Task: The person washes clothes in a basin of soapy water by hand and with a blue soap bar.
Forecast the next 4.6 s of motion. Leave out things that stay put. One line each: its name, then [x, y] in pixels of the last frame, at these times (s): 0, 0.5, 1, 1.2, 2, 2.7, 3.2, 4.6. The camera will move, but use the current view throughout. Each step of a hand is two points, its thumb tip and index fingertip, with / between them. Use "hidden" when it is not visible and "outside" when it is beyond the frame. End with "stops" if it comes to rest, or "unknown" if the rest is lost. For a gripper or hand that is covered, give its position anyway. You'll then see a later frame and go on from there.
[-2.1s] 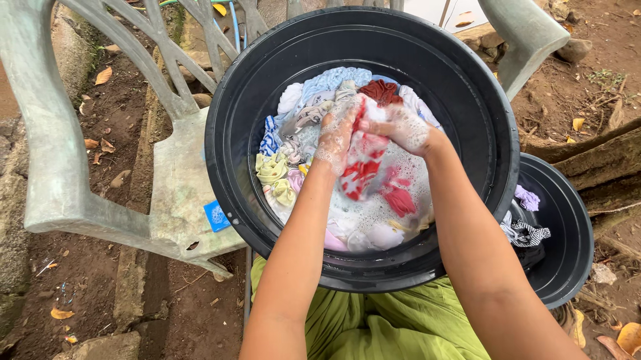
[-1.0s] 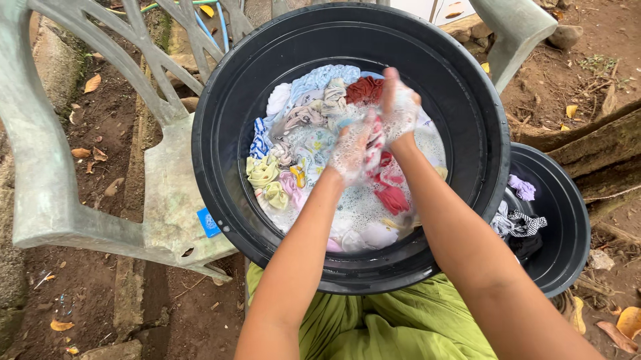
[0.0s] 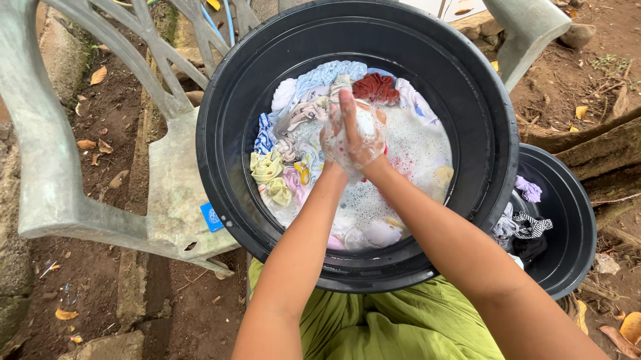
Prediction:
red garment: [369, 125] [366, 134] [345, 109] [372, 108] [368, 130] [367, 160] hidden [374, 143]
left hand: [334, 105]/[364, 100] [340, 95]/[367, 104] [308, 79]/[313, 58] [341, 98]/[347, 95] [338, 102]/[354, 102] [359, 170]/[361, 157] [354, 181]/[351, 176] [361, 121]/[370, 127]
right hand: [346, 95]/[340, 121] [390, 67]/[371, 97] [376, 117]/[367, 100] [391, 71]/[385, 63] [396, 83]/[395, 101] [389, 163]/[378, 138] [383, 170]/[384, 160] [367, 105]/[368, 118]

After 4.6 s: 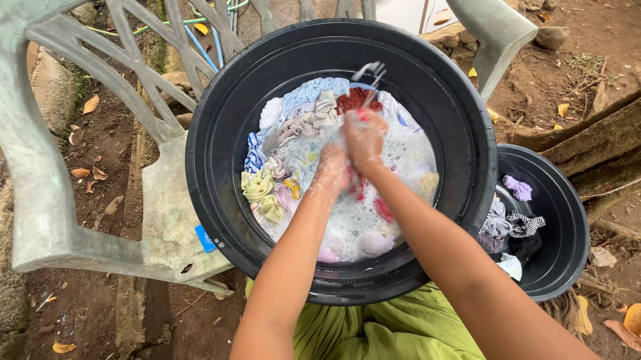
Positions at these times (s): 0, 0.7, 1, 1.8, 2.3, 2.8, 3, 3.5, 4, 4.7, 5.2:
red garment: [359, 150] [350, 150] [342, 132] [347, 132] [362, 154] [347, 151] [379, 118] [366, 143] [355, 166] [348, 140] [356, 148]
left hand: [344, 129]/[354, 135] [336, 118]/[349, 122] [298, 94]/[332, 93] [336, 112]/[352, 122] [354, 120]/[364, 128] [335, 108]/[347, 112] [372, 126]/[365, 151] [336, 126]/[355, 132] [348, 123]/[361, 134] [345, 106]/[352, 113] [325, 115]/[347, 131]
right hand: [349, 114]/[351, 126] [348, 107]/[351, 115] [357, 104]/[340, 110] [319, 117]/[331, 125] [381, 85]/[370, 112] [353, 122]/[346, 116] [406, 71]/[390, 76] [331, 114]/[334, 137] [342, 107]/[350, 134] [353, 119]/[349, 116] [319, 124]/[322, 141]

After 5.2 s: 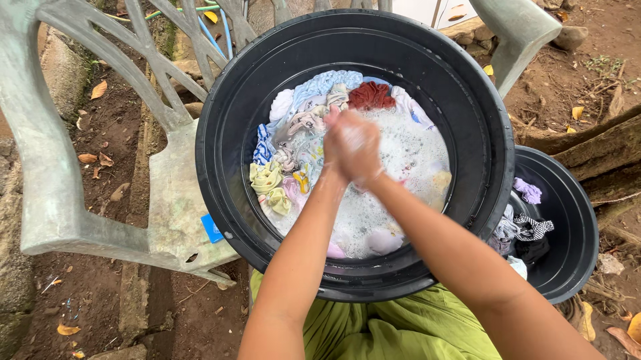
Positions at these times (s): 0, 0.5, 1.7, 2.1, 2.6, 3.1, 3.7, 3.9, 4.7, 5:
red garment: [366, 145] [373, 152] [372, 157] [379, 161] [361, 135] [365, 131] [378, 127] [363, 127] [363, 166] [374, 162]
left hand: [335, 109]/[357, 126] [367, 107]/[376, 129] [347, 110]/[365, 124] [373, 114]/[381, 134] [354, 101]/[359, 100] [342, 116]/[363, 129] [356, 104]/[378, 119] [331, 97]/[359, 93] [337, 122]/[360, 124] [365, 118]/[373, 134]
right hand: [329, 119]/[331, 136] [387, 77]/[381, 104] [338, 109]/[337, 133] [393, 75]/[389, 104] [357, 124]/[352, 121] [353, 99]/[353, 111] [381, 80]/[386, 94] [379, 85]/[367, 102] [356, 119]/[349, 117] [366, 95]/[370, 107]

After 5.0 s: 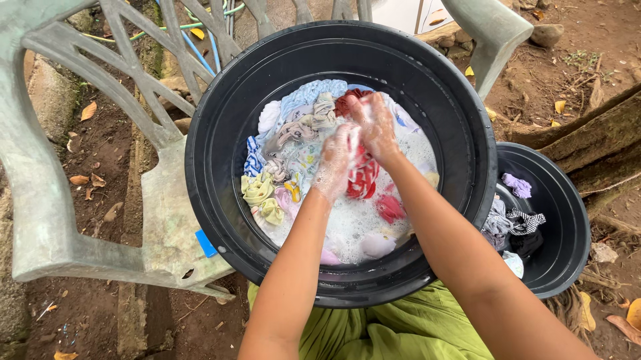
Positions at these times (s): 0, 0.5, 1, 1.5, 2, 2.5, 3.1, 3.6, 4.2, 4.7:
red garment: [363, 165] [364, 130] [355, 162] [367, 173] [347, 144] [347, 142] [363, 165] [359, 142] [349, 158] [364, 165]
left hand: [350, 122]/[360, 138] [364, 129]/[359, 155] [308, 124]/[325, 145] [354, 125]/[365, 127] [337, 107]/[340, 111] [324, 122]/[343, 132] [345, 132]/[358, 135] [341, 117]/[346, 127] [297, 139]/[324, 137] [380, 147]/[370, 167]
right hand: [350, 100]/[355, 112] [371, 92]/[364, 91] [299, 151]/[319, 161] [354, 103]/[361, 112] [352, 116]/[347, 123] [325, 122]/[320, 129] [350, 97]/[361, 105] [355, 107]/[344, 103] [290, 155]/[305, 149] [381, 71]/[373, 104]

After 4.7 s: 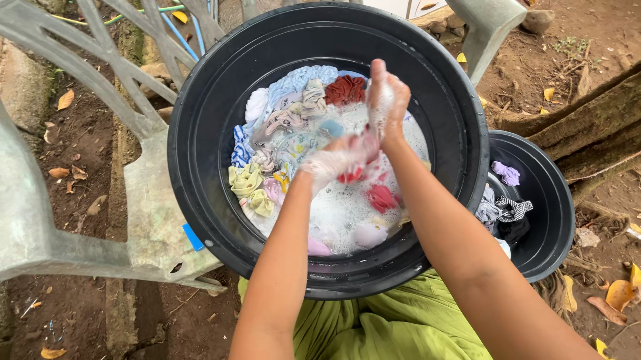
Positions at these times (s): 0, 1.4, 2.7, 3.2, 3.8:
red garment: [361, 158] [352, 149] [347, 159] [363, 157] [361, 127]
left hand: [378, 140]/[367, 160] [340, 117]/[350, 111] [310, 122]/[336, 138] [351, 123]/[358, 123] [359, 122]/[363, 132]
right hand: [379, 59]/[370, 95] [364, 84]/[358, 84] [302, 142]/[303, 138] [347, 91]/[361, 108] [377, 70]/[364, 77]

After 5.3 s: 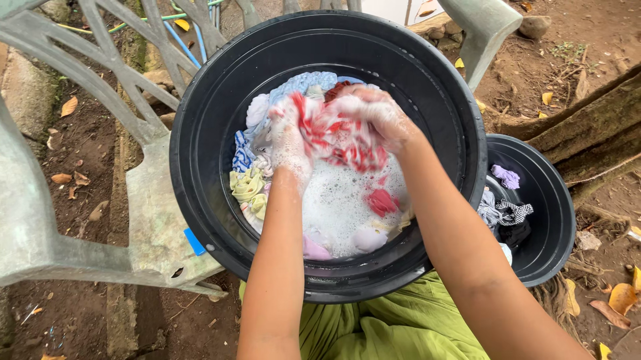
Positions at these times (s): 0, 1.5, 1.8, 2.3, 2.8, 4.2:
red garment: [340, 135] [355, 140] [354, 141] [350, 166] [345, 152] [347, 142]
left hand: [291, 104]/[297, 100] [359, 136]/[359, 135] [339, 114]/[355, 118] [337, 115]/[350, 127] [330, 109]/[327, 103] [334, 109]/[332, 100]
right hand: [345, 107]/[339, 105] [362, 93]/[350, 94] [361, 79]/[358, 81] [355, 93]/[348, 103] [336, 130]/[331, 127] [349, 95]/[342, 121]

